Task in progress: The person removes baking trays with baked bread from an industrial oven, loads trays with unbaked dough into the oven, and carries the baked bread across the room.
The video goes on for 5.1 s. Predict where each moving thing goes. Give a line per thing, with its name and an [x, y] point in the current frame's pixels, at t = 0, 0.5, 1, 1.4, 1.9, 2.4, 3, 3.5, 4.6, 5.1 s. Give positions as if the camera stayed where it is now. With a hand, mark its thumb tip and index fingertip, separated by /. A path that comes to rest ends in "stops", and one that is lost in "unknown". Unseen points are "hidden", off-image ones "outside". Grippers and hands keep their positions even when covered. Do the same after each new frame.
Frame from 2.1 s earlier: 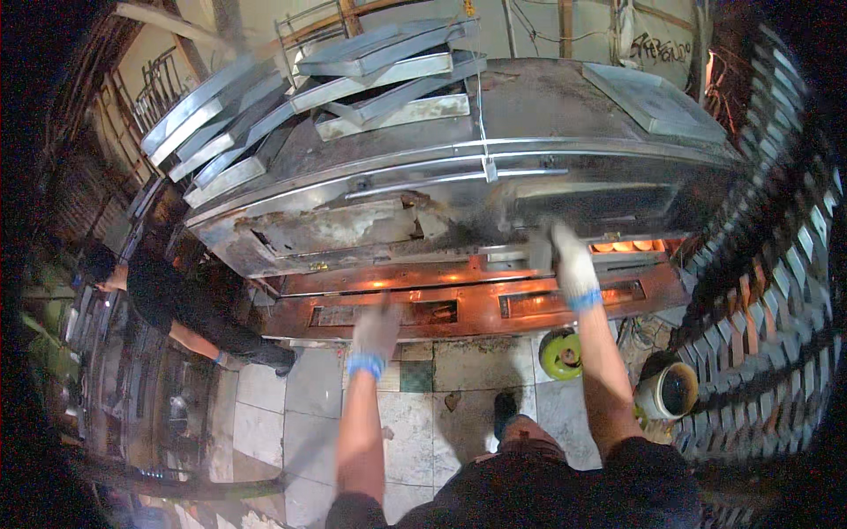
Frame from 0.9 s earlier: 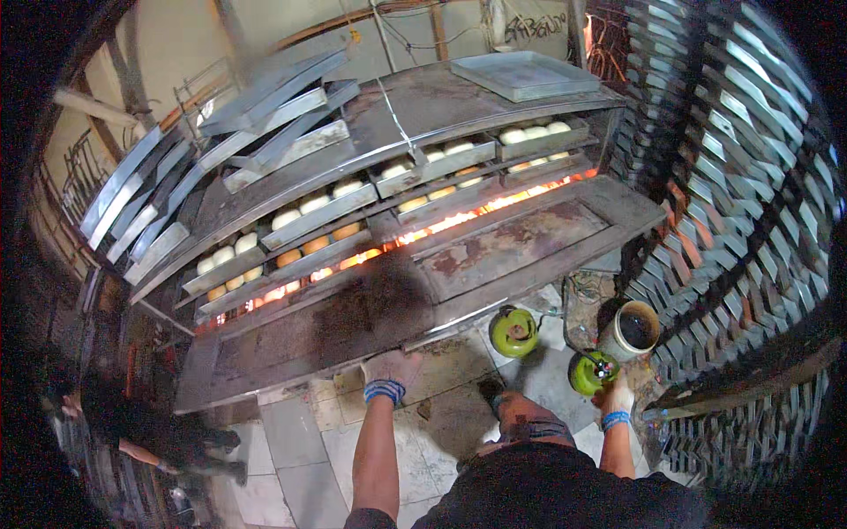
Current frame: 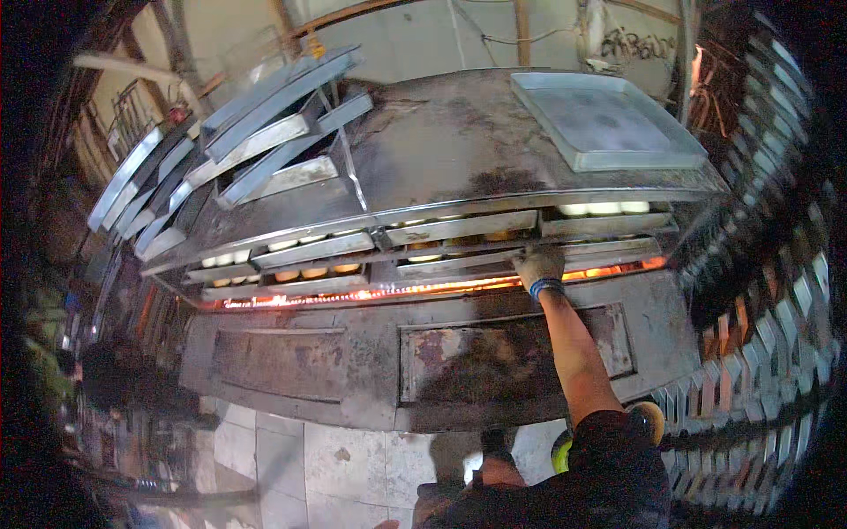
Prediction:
metal tray of golden buns: [609, 250] [600, 283] [618, 342] [606, 317] [606, 317] [606, 317] [606, 317] [606, 317] [606, 317] [624, 325]
metal tray of golden buns: [463, 259] [453, 305] [458, 354] [339, 370] [339, 370] [339, 370] [426, 351] [394, 351] [253, 448] [253, 448]
metal tray of golden buns: [315, 278] [315, 278] [315, 278] [315, 278] [328, 286] [304, 338] [339, 327] [321, 354] [458, 404] [458, 404]
metal tray of golden buns: [232, 286] [232, 286] [232, 286] [232, 286] [230, 298] [199, 340] [206, 345] [206, 345] [206, 363] [227, 395]
left hand: [392, 516]/[391, 511] [371, 528]/[374, 519] [317, 499]/[319, 490] [257, 487]/[256, 482] [302, 518]/[302, 517] [239, 385]/[245, 379] [275, 365]/[292, 367] [276, 405]/[285, 403] [230, 418]/[226, 413] [236, 458]/[238, 453]
right hand: [517, 260]/[529, 237] [527, 353]/[553, 348] [521, 394]/[542, 395] [285, 318]/[294, 293] [282, 307]/[297, 306] [264, 389]/[277, 388] [440, 381]/[443, 385] [434, 396]/[446, 396] [490, 444]/[491, 433] [612, 372]/[612, 372]

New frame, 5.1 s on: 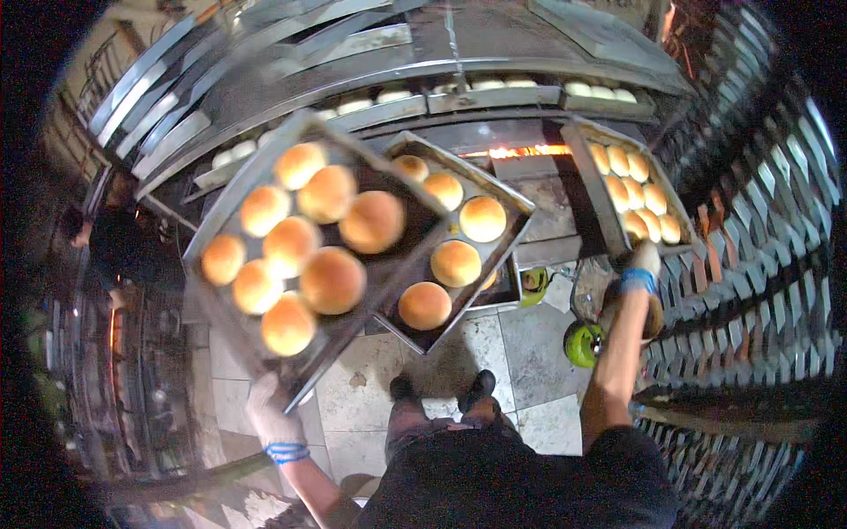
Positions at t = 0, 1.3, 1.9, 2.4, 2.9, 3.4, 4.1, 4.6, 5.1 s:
metal tray of golden buns: [631, 193] [433, 233] [404, 257] [233, 278] [144, 364] [149, 447] outside outside hidden
metal tray of golden buns: [447, 231] hidden hidden [175, 379] hidden hidden hidden hidden hidden
metal tray of golden buns: [496, 282] [393, 327] [385, 368] [290, 368] [221, 447] [216, 473] outside outside outside
left hand: [274, 385]/[275, 378] [375, 343]/[373, 333] [374, 383]/[363, 364] [259, 401]/[253, 389] [212, 446]/[212, 446] [204, 463]/[211, 472] [195, 520]/[202, 527] outside outside
right hand: [623, 243]/[623, 244] [544, 319]/[540, 322] [549, 309]/[537, 300] [362, 306]/[360, 298] [201, 316]/[204, 313] [163, 373]/[160, 370] [165, 482]/[166, 484] outside outside

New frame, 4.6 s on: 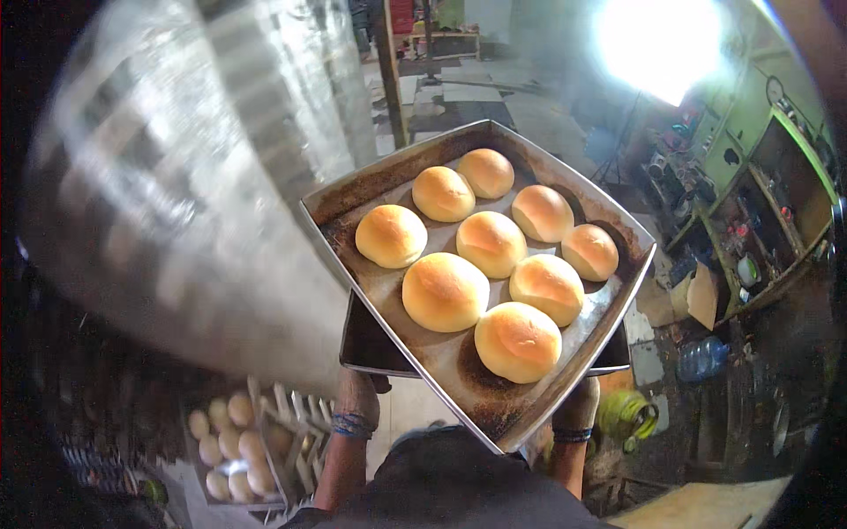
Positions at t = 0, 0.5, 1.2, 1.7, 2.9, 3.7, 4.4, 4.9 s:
metal tray of golden buns: [487, 247] [516, 70] [493, 31] [459, 18] [392, 14] [369, 34] [367, 64] [365, 62]
metal tray of golden buns: hidden hidden [461, 68] [430, 47] [380, 32] hidden hidden hidden
metal tray of golden buns: [373, 344] [474, 86] [474, 52] [444, 31] [382, 24] [359, 39] [359, 67] [370, 62]
left hand: [363, 352]/[381, 356] [453, 155]/[460, 167] [472, 84]/[471, 83] [444, 55]/[443, 56] [381, 34]/[381, 34] [360, 53]/[360, 53] [360, 84]/[361, 86] [360, 87]/[360, 89]
right hand: [571, 372]/[570, 367] [585, 193]/[584, 190] [552, 86]/[550, 89] [505, 51]/[503, 54] [417, 27]/[416, 30] [392, 51]/[392, 54] [386, 78]/[387, 79] [389, 83]/[390, 86]

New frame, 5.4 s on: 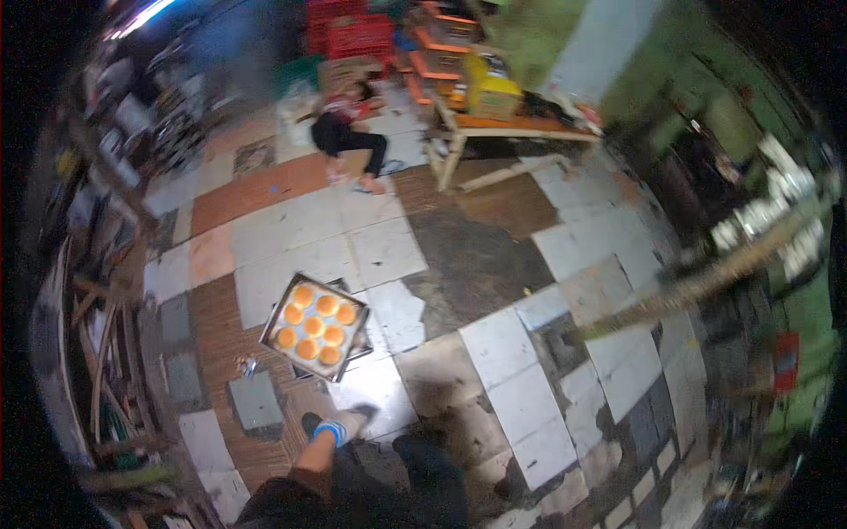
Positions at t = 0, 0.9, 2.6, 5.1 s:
left hand: [371, 420]/[370, 418] [589, 330]/[587, 331] [719, 448]/[717, 443] outside
right hand: [478, 499]/[475, 495] [684, 410]/[680, 413] [657, 511]/[652, 512] unknown

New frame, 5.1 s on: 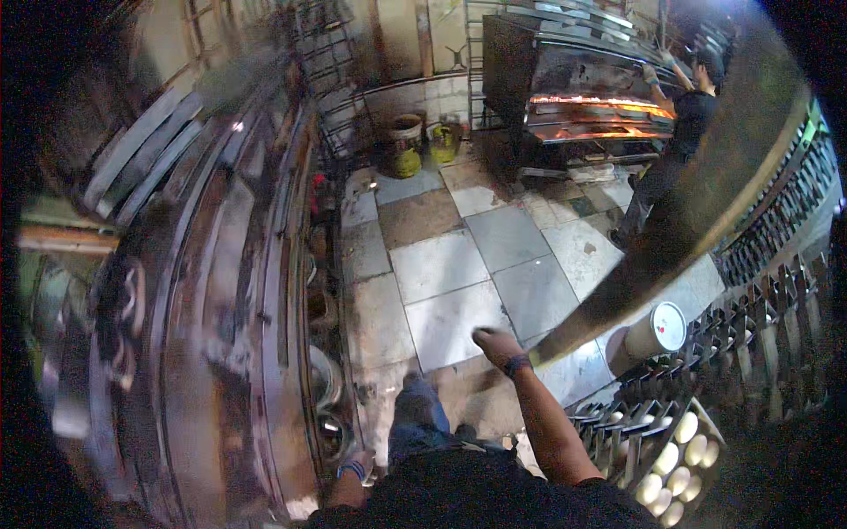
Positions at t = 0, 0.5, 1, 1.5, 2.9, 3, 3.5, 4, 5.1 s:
metal tray of lightly browned buns: hidden hidden hidden hidden hidden hidden [660, 129] [672, 134] [712, 148]
left hand: [377, 453]/[375, 453] [399, 285]/[396, 287] [544, 207]/[540, 209] [581, 207]/[572, 210] [661, 144]/[655, 147] [644, 134]/[637, 136] [657, 149]/[656, 150] [696, 158]/[689, 159] [652, 140]/[651, 144]
right hand: [485, 337]/[486, 337] [544, 297]/[546, 308] [591, 296]/[582, 309] [667, 275]/[659, 277] [715, 230]/[714, 234] [702, 200]/[699, 204] [718, 197]/[717, 203] [709, 213]/[707, 215] [720, 189]/[720, 190]

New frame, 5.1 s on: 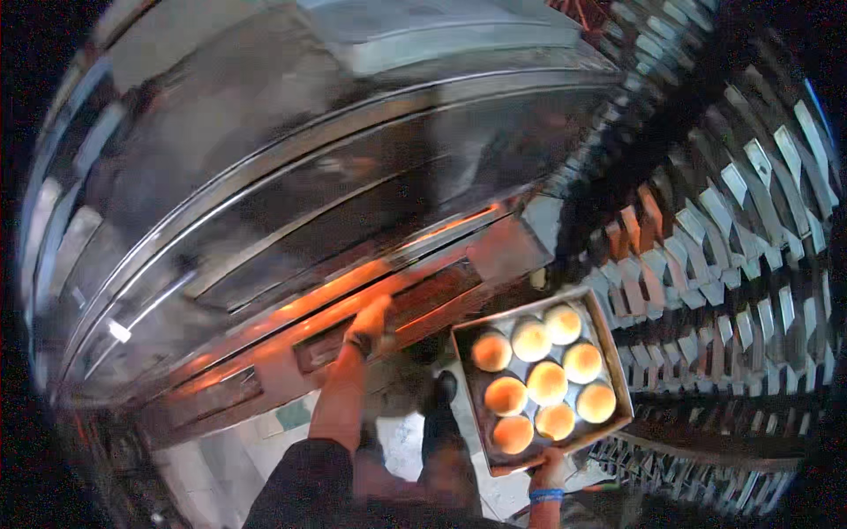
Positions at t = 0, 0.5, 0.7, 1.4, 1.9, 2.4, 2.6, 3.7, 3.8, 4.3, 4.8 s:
metal tray of lightly browned buns: [545, 384] [608, 415] [593, 418] [503, 298] hidden hidden hidden hidden hidden hidden hidden
metal tray of lightly browned buns: hidden [448, 264] [407, 317] [358, 357] [358, 357] [345, 348] [349, 335] [366, 324] [366, 324] [354, 319] [358, 313]
metal tray of pale buns: hidden hidden hidden hidden hidden hidden hidden [275, 415] [281, 439] [419, 429] [505, 526]
left hand: [385, 307]/[392, 308] [402, 304]/[402, 308] [374, 367]/[384, 373] [345, 450]/[352, 454] outside [279, 358]/[279, 356] [282, 340]/[283, 339] [267, 460]/[276, 456] [250, 482]/[259, 479] [340, 377]/[342, 363] [374, 373]/[374, 367]
right hand: [549, 448]/[546, 451] [577, 483]/[574, 482] [571, 476]/[570, 470] [526, 346]/[520, 347] [496, 277]/[494, 281] [410, 418]/[415, 408] [408, 391]/[404, 395] [453, 492]/[455, 494] [445, 490]/[443, 490] [476, 485]/[474, 479] outside

